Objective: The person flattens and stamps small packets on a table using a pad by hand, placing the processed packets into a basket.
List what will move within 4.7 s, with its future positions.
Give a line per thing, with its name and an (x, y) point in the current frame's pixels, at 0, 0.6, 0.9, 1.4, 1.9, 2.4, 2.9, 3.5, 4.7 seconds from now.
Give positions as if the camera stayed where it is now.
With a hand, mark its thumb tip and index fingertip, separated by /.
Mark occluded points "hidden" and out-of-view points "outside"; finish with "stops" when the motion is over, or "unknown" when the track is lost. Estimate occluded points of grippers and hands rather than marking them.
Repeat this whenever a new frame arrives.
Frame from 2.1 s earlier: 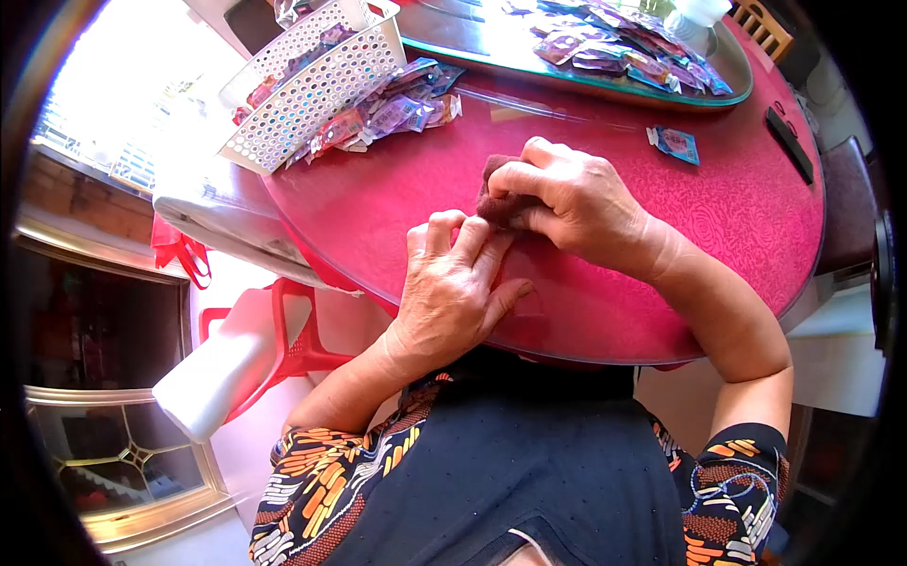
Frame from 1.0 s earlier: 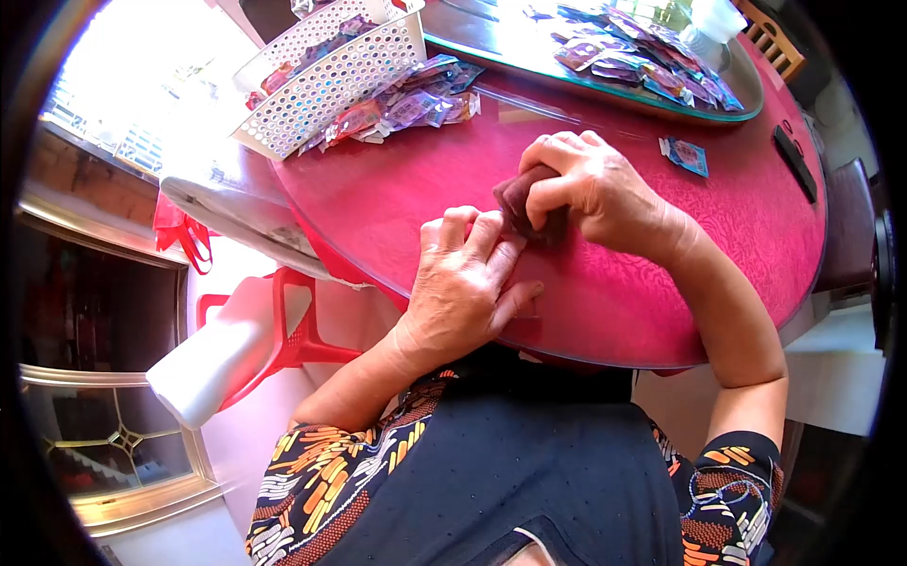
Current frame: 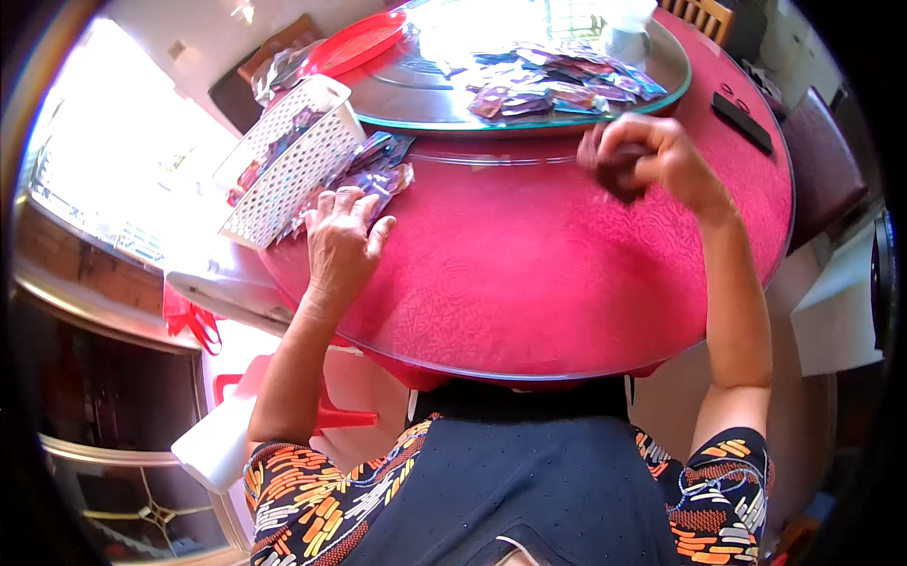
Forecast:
brown folded cloth pad: (618, 168) (646, 130) (624, 148) (461, 238) (445, 227) (527, 186) (524, 189) (524, 190) (495, 190)
blue packet with pink label: (599, 167) (614, 167) (499, 231) (438, 257) (448, 258) (452, 242) (455, 234) (464, 258) (474, 271)
left hand: (389, 220)/(374, 200) (592, 211)/(588, 172) (490, 300)/(479, 248) (475, 322)/(455, 275) (478, 319)/(458, 274) (445, 276)/(440, 256) (453, 265)/(442, 255) (407, 253)/(412, 249) (442, 282)/(466, 252)
right hand: (627, 180)/(609, 159) (648, 120)/(640, 98) (627, 143)/(616, 116) (475, 252)/(458, 251) (463, 239)/(438, 233) (535, 180)/(520, 178) (539, 190)/(521, 178) (538, 184)/(525, 181) (496, 191)/(481, 177)

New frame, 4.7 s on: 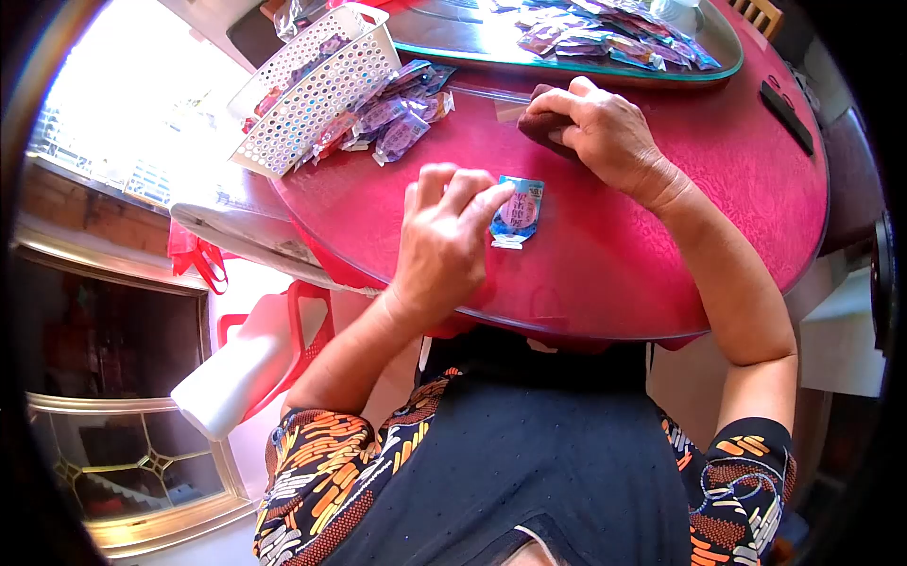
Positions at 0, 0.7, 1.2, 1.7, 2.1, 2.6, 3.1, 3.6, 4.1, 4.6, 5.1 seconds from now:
brown folded cloth pad: (547, 126) (515, 174) (542, 183) (589, 159) stops
blue packet with pink label: (517, 209) (514, 209) (510, 196) (417, 138) hidden hidden hidden hidden hidden hidden hidden
bunch of purple and blue packets: (407, 106) (407, 106) (407, 106) (407, 106) (410, 100) (416, 89) (427, 89) (438, 93) (443, 78) (266, 2) (310, 51)
bunch of red, purple and blue packets: (333, 137) (333, 137) (333, 137) (333, 137) (333, 137) (333, 137) (333, 137) (333, 137) (333, 137) (333, 137) (373, 105)
left hand: (483, 216)/(515, 185) (487, 205)/(493, 189) (502, 217)/(493, 190) (414, 153)/(395, 144) (420, 138)/(398, 81) (434, 107)/(420, 62) (451, 103)/(427, 56) (440, 110)/(461, 77) (451, 90)/(463, 58) outside (327, 134)/(304, 133)
right hand: (548, 127)/(532, 111) (520, 191)/(513, 177) (556, 190)/(542, 192) (604, 157)/(588, 160) stops

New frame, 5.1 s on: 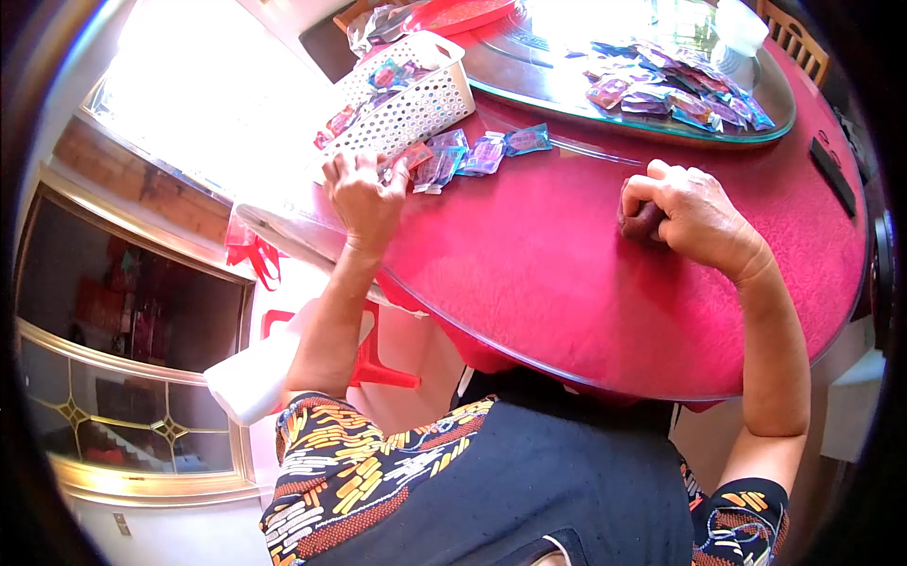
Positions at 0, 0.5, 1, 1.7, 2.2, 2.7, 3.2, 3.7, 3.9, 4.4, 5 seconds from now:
bunch of red, purple and blue packets: (451, 158) (455, 156) (469, 153) (508, 165) (514, 174) (528, 186) (519, 193) (516, 195) (517, 199) (492, 190) (353, 68)
left hand: (399, 163)/(377, 159) (440, 174)/(408, 160) (498, 155)/(435, 126) (551, 160)/(501, 117) (550, 186)/(522, 133) (544, 207)/(544, 171) (543, 218)/(513, 136) (523, 209)/(529, 171) (518, 203)/(538, 174) (505, 181)/(508, 154) (350, 37)/(340, 27)

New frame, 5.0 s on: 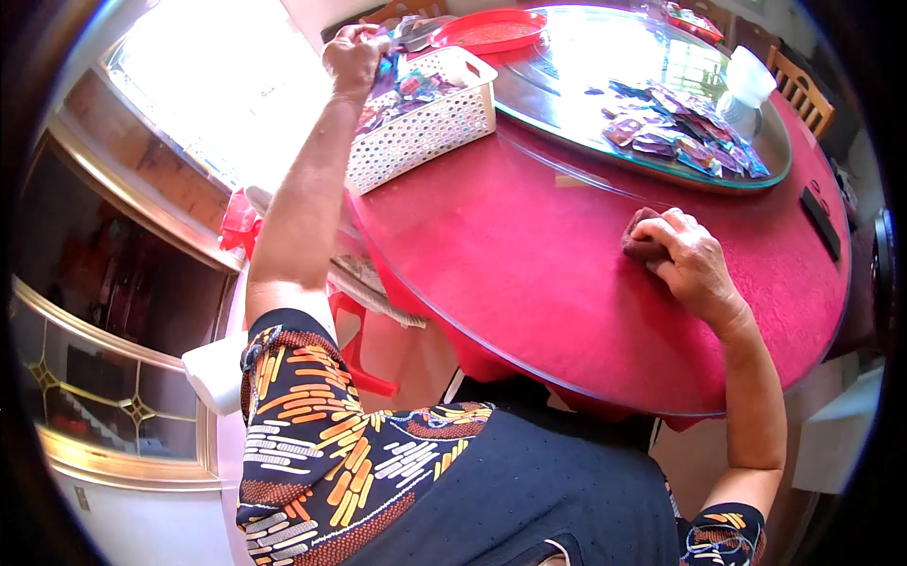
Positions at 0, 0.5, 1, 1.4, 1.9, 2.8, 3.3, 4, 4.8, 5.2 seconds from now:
brown folded cloth pad: (643, 239) (642, 240) (660, 247) (682, 220) (612, 216) (657, 225) (604, 244) (600, 262) (622, 236) (642, 234)
bunch of red, purple and blue packets: (383, 71) (422, 86) (422, 86) hidden hidden hidden hidden hidden hidden hidden
orange packet with pink label: (622, 129) (622, 129) (593, 154) (590, 252) (594, 255) (601, 270) (604, 279) (593, 284) (606, 271) (613, 272)
left hand: (384, 41)/(376, 29) (568, 122)/(572, 103) (579, 172)/(591, 165) (568, 301)/(587, 278) (573, 328)/(592, 272) (591, 303)/(611, 291) (576, 354)/(598, 315) (580, 351)/(594, 298) (576, 331)/(588, 298) (581, 326)/(589, 300)
right hand: (649, 261)/(642, 237) (647, 269)/(637, 239) (669, 266)/(661, 244) (676, 227)/(676, 206) (612, 226)/(603, 222) (670, 232)/(655, 228) (616, 257)/(603, 256) (623, 266)/(605, 273) (626, 245)/(615, 251) (660, 255)/(636, 234)

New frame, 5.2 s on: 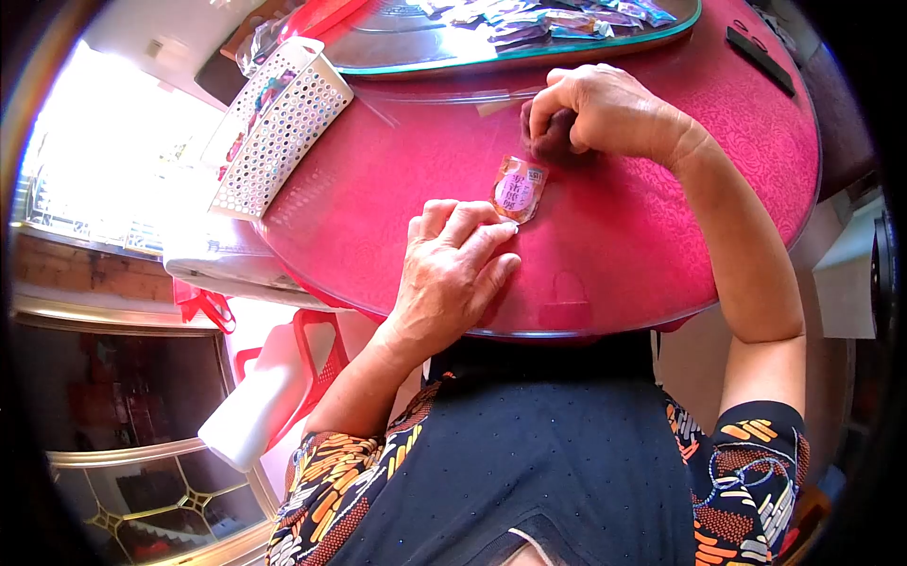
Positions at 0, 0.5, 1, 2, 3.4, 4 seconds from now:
brown folded cloth pad: (550, 132) (559, 121) (559, 118) (490, 138) (552, 98) (558, 134)
orange packet with pink label: (519, 191) (518, 190) (510, 173) (482, 180) (534, 187) (524, 181)
left hand: (512, 261)/(509, 230) (499, 227)/(502, 220) (465, 184)/(473, 187) (506, 258)/(480, 203) (501, 188)/(529, 168) (498, 188)/(487, 173)
right hand: (580, 147)/(544, 134) (583, 140)/(543, 116) (584, 144)/(546, 120) (495, 151)/(479, 144) (568, 95)/(537, 75) (579, 139)/(561, 141)

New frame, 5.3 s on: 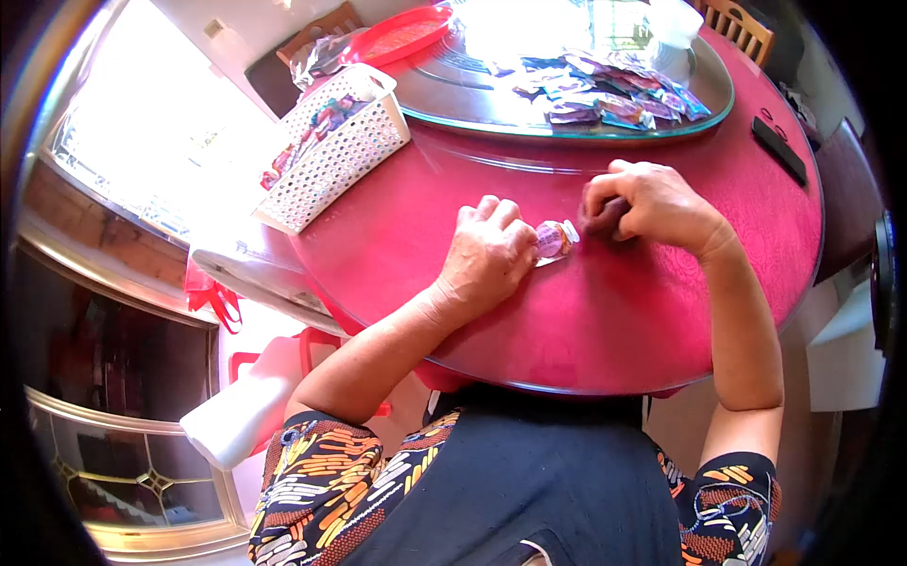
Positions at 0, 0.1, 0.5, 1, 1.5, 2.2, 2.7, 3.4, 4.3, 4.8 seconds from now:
brown folded cloth pad: (604, 214) (612, 202) (612, 204) (611, 206) (607, 201) (607, 202) (609, 198) (631, 196) stops
orange packet with pink label: (551, 241) (550, 242) (514, 211) hidden hidden hidden hidden hidden hidden hidden
handful of blue and purple packets: (527, 85) (527, 85) (527, 85) (527, 85) (527, 85) (512, 74) (514, 95) (549, 193) (552, 198) (537, 198)
blue packet with pink label: hidden hidden hidden hidden hidden hidden hidden (547, 219) (554, 223) (569, 259)
left hand: (530, 252)/(528, 241) (530, 252)/(528, 240) (498, 223)/(495, 218) (328, 86)/(319, 75) (556, 48)/(525, 27) (580, 65)/(554, 59) (529, 74)/(532, 66) (534, 246)/(542, 199) (526, 226)/(531, 211) (549, 252)/(552, 222)
right hand: (617, 236)/(595, 217) (627, 228)/(605, 199) (626, 228)/(604, 200) (621, 227)/(604, 202) (615, 220)/(602, 195) (613, 219)/(599, 191) (619, 218)/(602, 189) (642, 217)/(622, 191) stops

